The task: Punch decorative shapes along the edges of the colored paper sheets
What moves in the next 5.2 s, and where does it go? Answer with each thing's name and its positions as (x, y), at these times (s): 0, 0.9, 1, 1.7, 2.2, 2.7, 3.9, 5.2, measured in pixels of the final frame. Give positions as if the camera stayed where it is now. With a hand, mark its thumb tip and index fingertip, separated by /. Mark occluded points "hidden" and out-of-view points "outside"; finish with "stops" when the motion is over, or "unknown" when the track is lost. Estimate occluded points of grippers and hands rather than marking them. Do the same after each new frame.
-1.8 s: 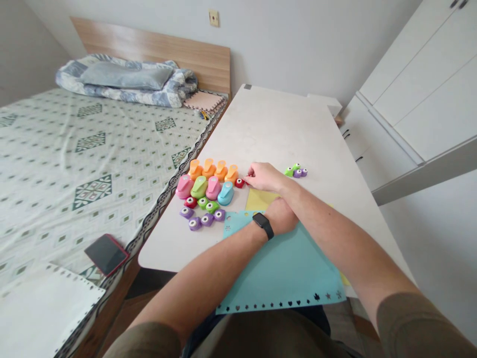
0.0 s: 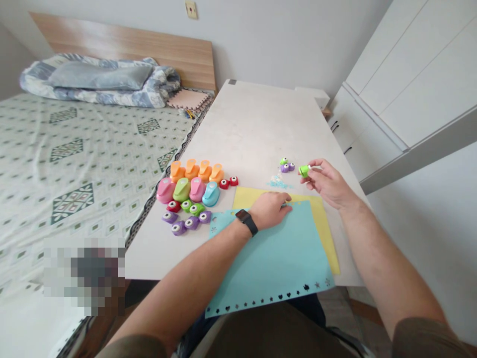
small green craft punch: (304, 171) (312, 188) (311, 188) (310, 189) (310, 189) (310, 189) (310, 190) (307, 192)
left hand: (291, 208)/(291, 202) (287, 199)/(287, 197) stops
right hand: (308, 173)/(309, 167) (314, 189)/(308, 183) (313, 189)/(308, 183) (312, 188)/(307, 185) (312, 188)/(307, 185) (312, 188)/(307, 185) (313, 189)/(308, 186) (308, 197)/(301, 186)

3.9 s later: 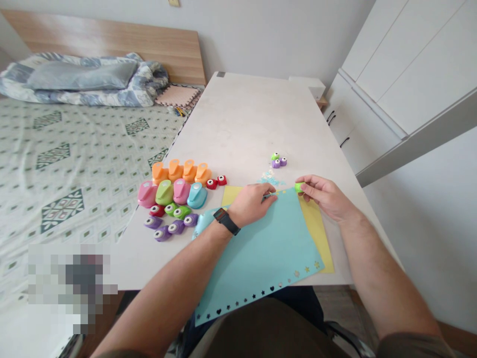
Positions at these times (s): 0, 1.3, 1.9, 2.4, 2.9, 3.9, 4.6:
small green craft punch: (299, 187) (295, 189) (292, 191) stops
left hand: (275, 197)/(276, 195) (276, 199)/(276, 198) (276, 200)/(276, 199) (276, 201)/(277, 200) (277, 201)/(277, 200) (278, 202)/(277, 198) (304, 207)/(291, 196)
right hand: (302, 186)/(297, 183) (296, 195)/(290, 183) (291, 198)/(285, 186) (291, 200)/(285, 189) (291, 199)/(285, 188) (289, 200)/(285, 191) (291, 202)/(284, 192)

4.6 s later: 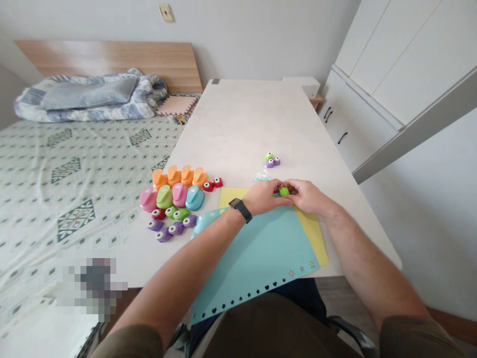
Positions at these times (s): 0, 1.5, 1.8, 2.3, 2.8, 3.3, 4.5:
small green craft punch: (284, 191) (285, 191) (284, 190) (288, 180) (287, 178) (280, 179) (287, 175)
left hand: (295, 203)/(283, 193) (270, 203)/(268, 199) (266, 201)/(266, 202) (265, 201)/(265, 202) (265, 201)/(268, 195) (266, 202)/(269, 187) (265, 204)/(267, 197)
right hand: (283, 199)/(276, 190) (283, 198)/(280, 190) (283, 198)/(279, 189) (289, 177)/(284, 178) (288, 174)/(283, 179) (280, 176)/(277, 180) (283, 176)/(283, 172)

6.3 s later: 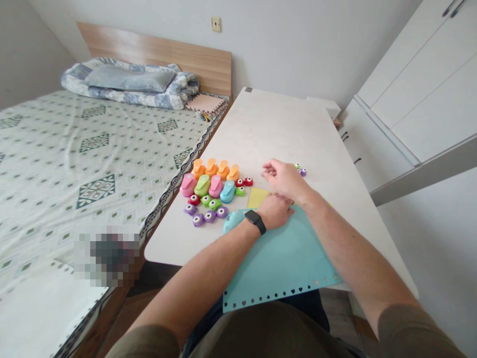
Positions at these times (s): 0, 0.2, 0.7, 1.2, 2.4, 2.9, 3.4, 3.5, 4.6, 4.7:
small purple craft punch: (303, 172) (303, 172) (305, 172) (318, 187) (329, 187) (333, 181) (317, 189) (317, 191) (313, 194) (312, 194)
light blue punched paper sheet: (281, 253) (281, 253) (281, 253) (280, 252) (297, 241) (315, 247) (321, 258) stops
right hand: (264, 174)/(263, 169) (300, 166)/(300, 159) (308, 173)/(308, 171) (324, 186)/(323, 184) (334, 189)/(331, 182) (336, 186)/(336, 176) (321, 195)/(318, 184) (320, 196)/(316, 185) (315, 199)/(308, 188) (315, 198)/(307, 189)

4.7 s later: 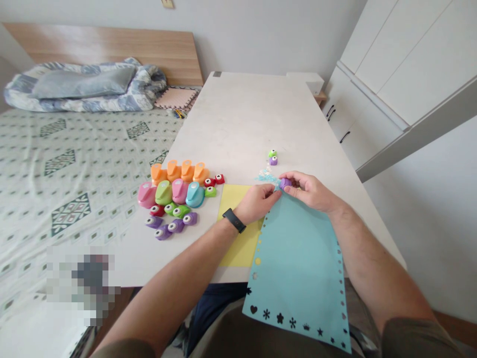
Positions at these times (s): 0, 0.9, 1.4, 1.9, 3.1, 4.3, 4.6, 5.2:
left hand: (284, 191)/(271, 202) (284, 192)/(271, 202) (284, 193)/(270, 202) (284, 193)/(272, 202) (289, 195)/(274, 201) (289, 195)/(278, 199) (289, 196)/(277, 198) (281, 193)/(279, 194)

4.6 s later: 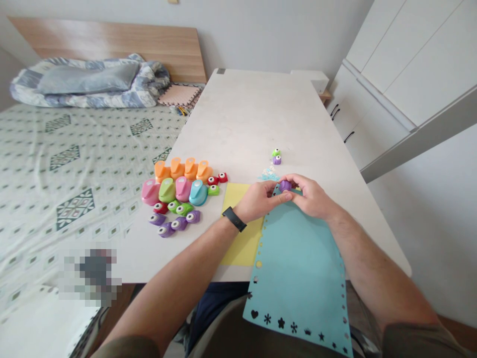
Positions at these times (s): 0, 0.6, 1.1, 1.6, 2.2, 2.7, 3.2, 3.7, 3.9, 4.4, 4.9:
small purple craft punch: (285, 186) (290, 179) (292, 177) (289, 178) (292, 177) (299, 173) (269, 160) (221, 166) stops
light blue punched paper sheet: (298, 257) (299, 257) (298, 257) (299, 258) (297, 254) (297, 257) (296, 258) (292, 265) (293, 263) (294, 260) (295, 251)
left hand: (293, 196)/(281, 197) (286, 193)/(284, 194) (284, 194)/(283, 194) (282, 195)/(287, 184) (280, 192)/(280, 183) (278, 191)/(276, 194) (276, 193)/(273, 196) (271, 194)/(273, 197) (272, 194)/(270, 198) (271, 191)/(268, 195) (267, 188)/(266, 190)
right hand: (287, 194)/(280, 183) (291, 181)/(287, 174) (296, 173)/(289, 172) (295, 173)/(289, 174) (292, 179)/(289, 173) (297, 178)/(296, 166) (270, 166)/(264, 158) (218, 169)/(217, 164) (228, 159)/(227, 154) (275, 161)/(275, 157) (282, 162)/(287, 159)

